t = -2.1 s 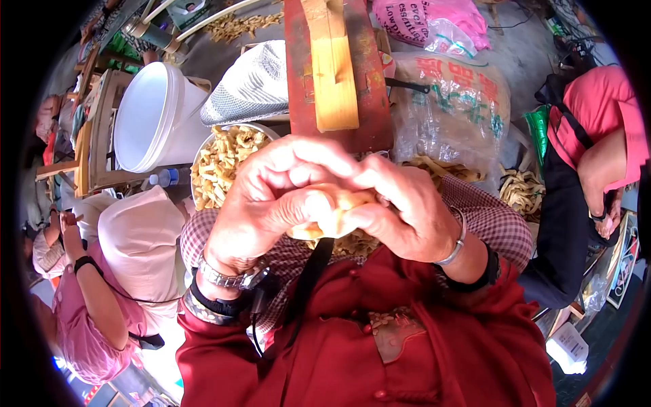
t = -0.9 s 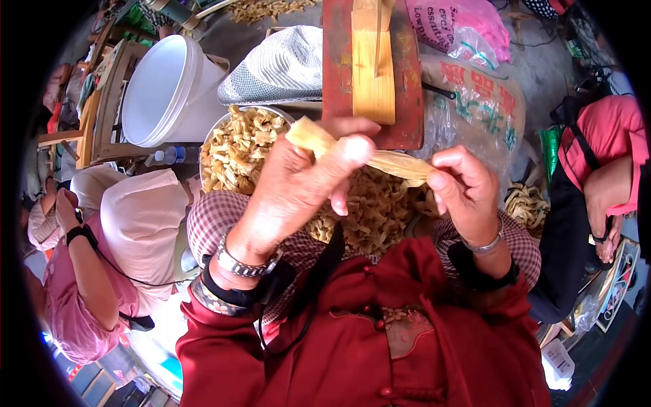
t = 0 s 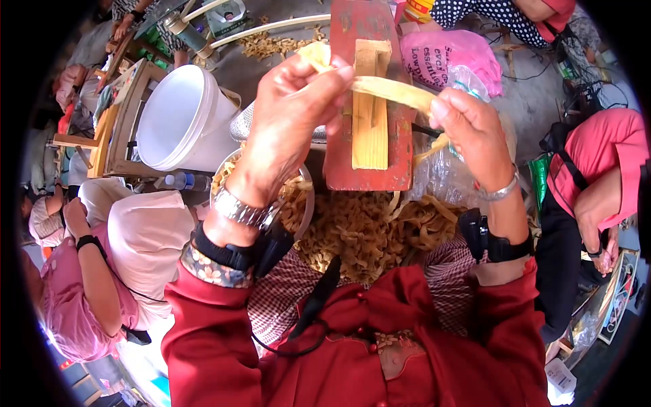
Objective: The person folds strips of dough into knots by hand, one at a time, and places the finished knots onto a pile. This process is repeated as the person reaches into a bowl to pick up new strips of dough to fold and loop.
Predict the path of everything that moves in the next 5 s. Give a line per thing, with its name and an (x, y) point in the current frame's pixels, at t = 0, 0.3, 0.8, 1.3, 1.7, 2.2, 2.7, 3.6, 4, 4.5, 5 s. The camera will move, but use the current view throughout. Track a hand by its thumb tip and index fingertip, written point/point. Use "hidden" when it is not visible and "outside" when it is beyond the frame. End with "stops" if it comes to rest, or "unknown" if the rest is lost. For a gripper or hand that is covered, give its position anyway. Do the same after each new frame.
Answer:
long pale yellow dough strip: (389, 92) (405, 136) (292, 333) (380, 227) (372, 250) (373, 244) (384, 228) (369, 223) (357, 215) (392, 90) (378, 191)
left hand: (348, 66)/(353, 71) (340, 91)/(340, 100) (375, 244)/(374, 262) (370, 232)/(374, 224) (366, 240)/(363, 224) (388, 244)/(392, 213) (331, 195)/(376, 229) (364, 204)/(363, 197) (332, 185)/(333, 188) (361, 67)/(364, 79) (353, 195)/(341, 197)
right hand: (435, 103)/(436, 124) (425, 147)/(427, 160) (320, 333)/(327, 322) (392, 216)/(379, 213) (382, 241)/(379, 236) (387, 215)/(387, 207) (455, 194)/(435, 208) (383, 238)/(389, 245) (379, 238)/(389, 239) (423, 104)/(429, 111) (387, 211)/(395, 208)

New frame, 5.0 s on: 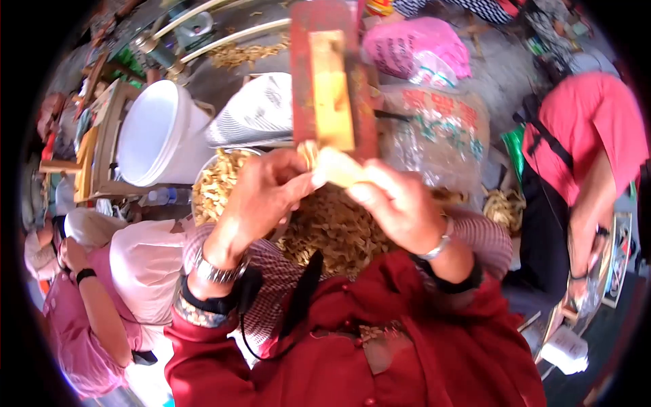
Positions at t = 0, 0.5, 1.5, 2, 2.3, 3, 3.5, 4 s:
long pale yellow dough strip: (342, 170) (377, 245) (344, 293) (346, 294) (355, 301) (345, 253) (333, 144) (355, 147)
left hand: (320, 177)/(311, 182) (343, 246)/(350, 237) (344, 275)/(334, 271) (365, 304)/(367, 270) (346, 289)/(365, 276) (332, 241)/(335, 247) (297, 124)/(301, 138) (316, 133)/(316, 141)
right hand: (353, 187)/(362, 185) (298, 335)/(304, 323) (352, 285)/(348, 274) (363, 281)/(353, 262) (367, 276)/(373, 243) (367, 259)/(364, 256) (382, 149)/(389, 162) (373, 161)/(379, 167)

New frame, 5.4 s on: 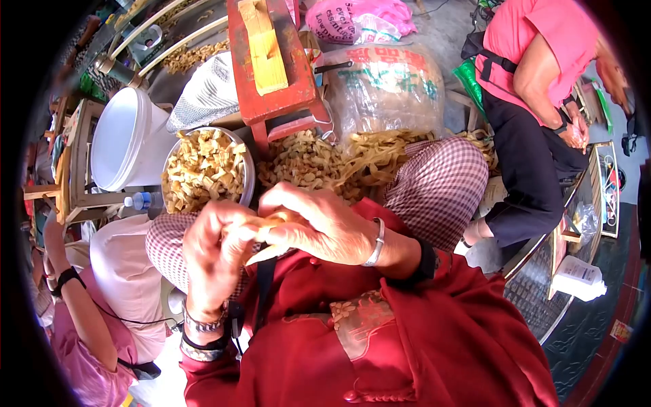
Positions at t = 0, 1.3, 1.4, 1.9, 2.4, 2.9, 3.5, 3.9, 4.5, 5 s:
long pale yellow dough strip: (271, 236) (276, 186) (281, 185) (243, 125) (280, 46) (282, 127) (281, 141) (273, 234) (253, 224) (264, 241)
left hand: (253, 227)/(246, 224) (236, 169)/(268, 173) (259, 173)/(272, 180) (197, 115)/(200, 127) (251, 38)/(253, 40) (235, 115)/(232, 126) (270, 169)/(261, 169) (281, 165)/(303, 179) (247, 221)/(242, 214) (250, 247)/(258, 204)
right hand: (270, 228)/(270, 216) (309, 186)/(310, 187) (308, 183)/(308, 184) (283, 122)/(301, 136) (309, 48)/(311, 52) (305, 132)/(313, 137) (310, 152)/(299, 152) (251, 299)/(251, 284) (261, 202)/(269, 214) (276, 228)/(271, 226)

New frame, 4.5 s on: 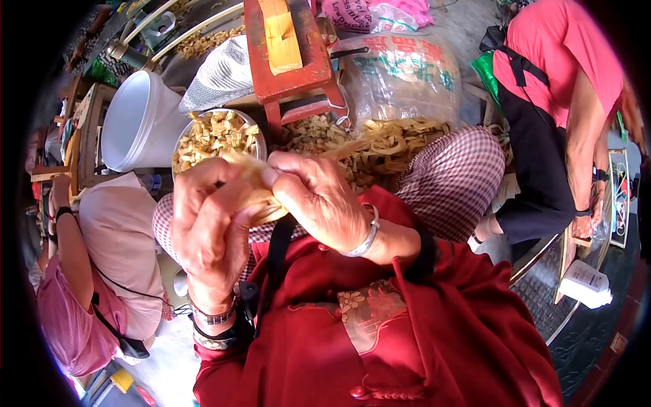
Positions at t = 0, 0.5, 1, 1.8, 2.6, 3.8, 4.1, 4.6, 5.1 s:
long pale yellow dough strip: (258, 193) (269, 214) (284, 231) (292, 172) (275, 163) (303, 146) (279, 196) (271, 189) (280, 208)
left hand: (253, 189)/(247, 181) (254, 217)/(266, 175) (261, 200)/(294, 192) (230, 158)/(276, 156) (236, 151)/(241, 150) (281, 156)/(281, 147) (285, 139)/(308, 151) (260, 177)/(259, 163) (263, 193)/(267, 185)
right hand: (269, 172)/(276, 186) (283, 201)/(278, 200) (290, 191)/(291, 162) (344, 172)/(341, 176) (305, 164)/(321, 187) (258, 184)/(263, 174) (251, 268)/(253, 254) (277, 153)/(274, 166) (282, 194)/(282, 190)

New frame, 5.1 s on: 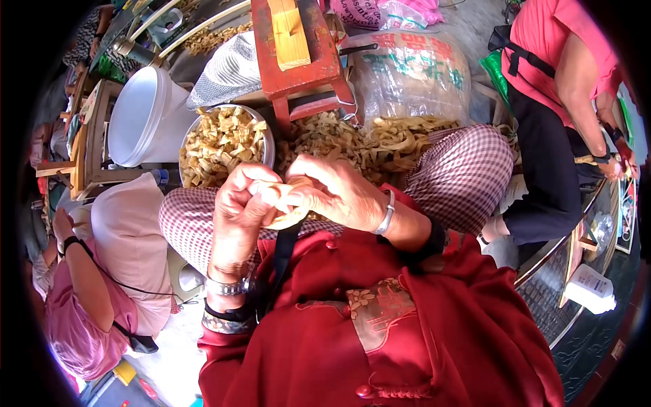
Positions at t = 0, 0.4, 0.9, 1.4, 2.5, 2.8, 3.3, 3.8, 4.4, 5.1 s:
long pale yellow dough strip: (287, 206) (304, 203) (304, 207) (312, 176) (280, 58) (288, 2) (300, 91) (276, 198) (292, 177) (307, 188)
left hand: (270, 190)/(274, 182) (306, 201)/(303, 163) (280, 161)/(316, 173) (233, 152)/(269, 162) (243, 51)/(245, 57) outside/(257, 4) (287, 116)/(284, 114) (295, 147)/(302, 156) (303, 182)/(298, 174) (319, 190)/(319, 160)
right hand: (290, 192)/(289, 188) (303, 179)/(304, 178) (318, 157)/(302, 155) (385, 154)/(378, 159) (321, 50)/(339, 64) outside/(332, 8) (314, 94)/(321, 100) (281, 200)/(281, 206) (300, 163)/(302, 178) (318, 163)/(313, 176)

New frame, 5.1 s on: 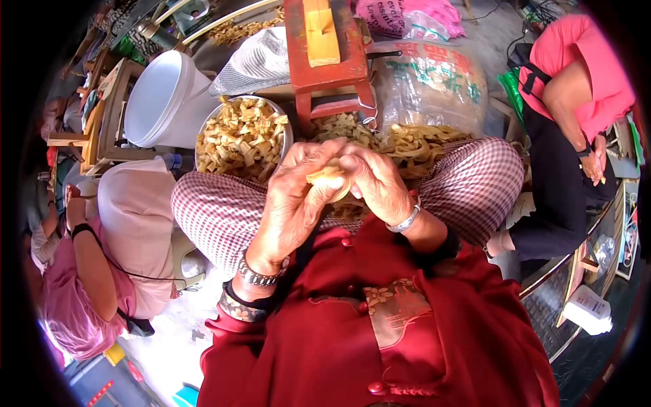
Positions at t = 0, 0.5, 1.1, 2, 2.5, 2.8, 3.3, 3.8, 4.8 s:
long pale yellow dough strip: (331, 179) (348, 174) (333, 170) (341, 21) (303, 153) (300, 204) (320, 156) (310, 181) (329, 163)
left hand: (344, 181)/(345, 153) (286, 152)/(323, 160) (318, 155)/(325, 159) (297, 12)/(300, 18) (323, 140)/(320, 128) (326, 137)/(340, 147) (319, 165)/(319, 165) (302, 172)/(311, 158) (259, 142)/(300, 143)
right hand: (343, 156)/(336, 169) (391, 142)/(376, 159) (351, 169)/(352, 168) (358, 20)/(366, 26) (323, 151)/(334, 144) (305, 209)/(309, 206) (328, 149)/(325, 152) (323, 169)/(322, 167) (372, 150)/(378, 157)

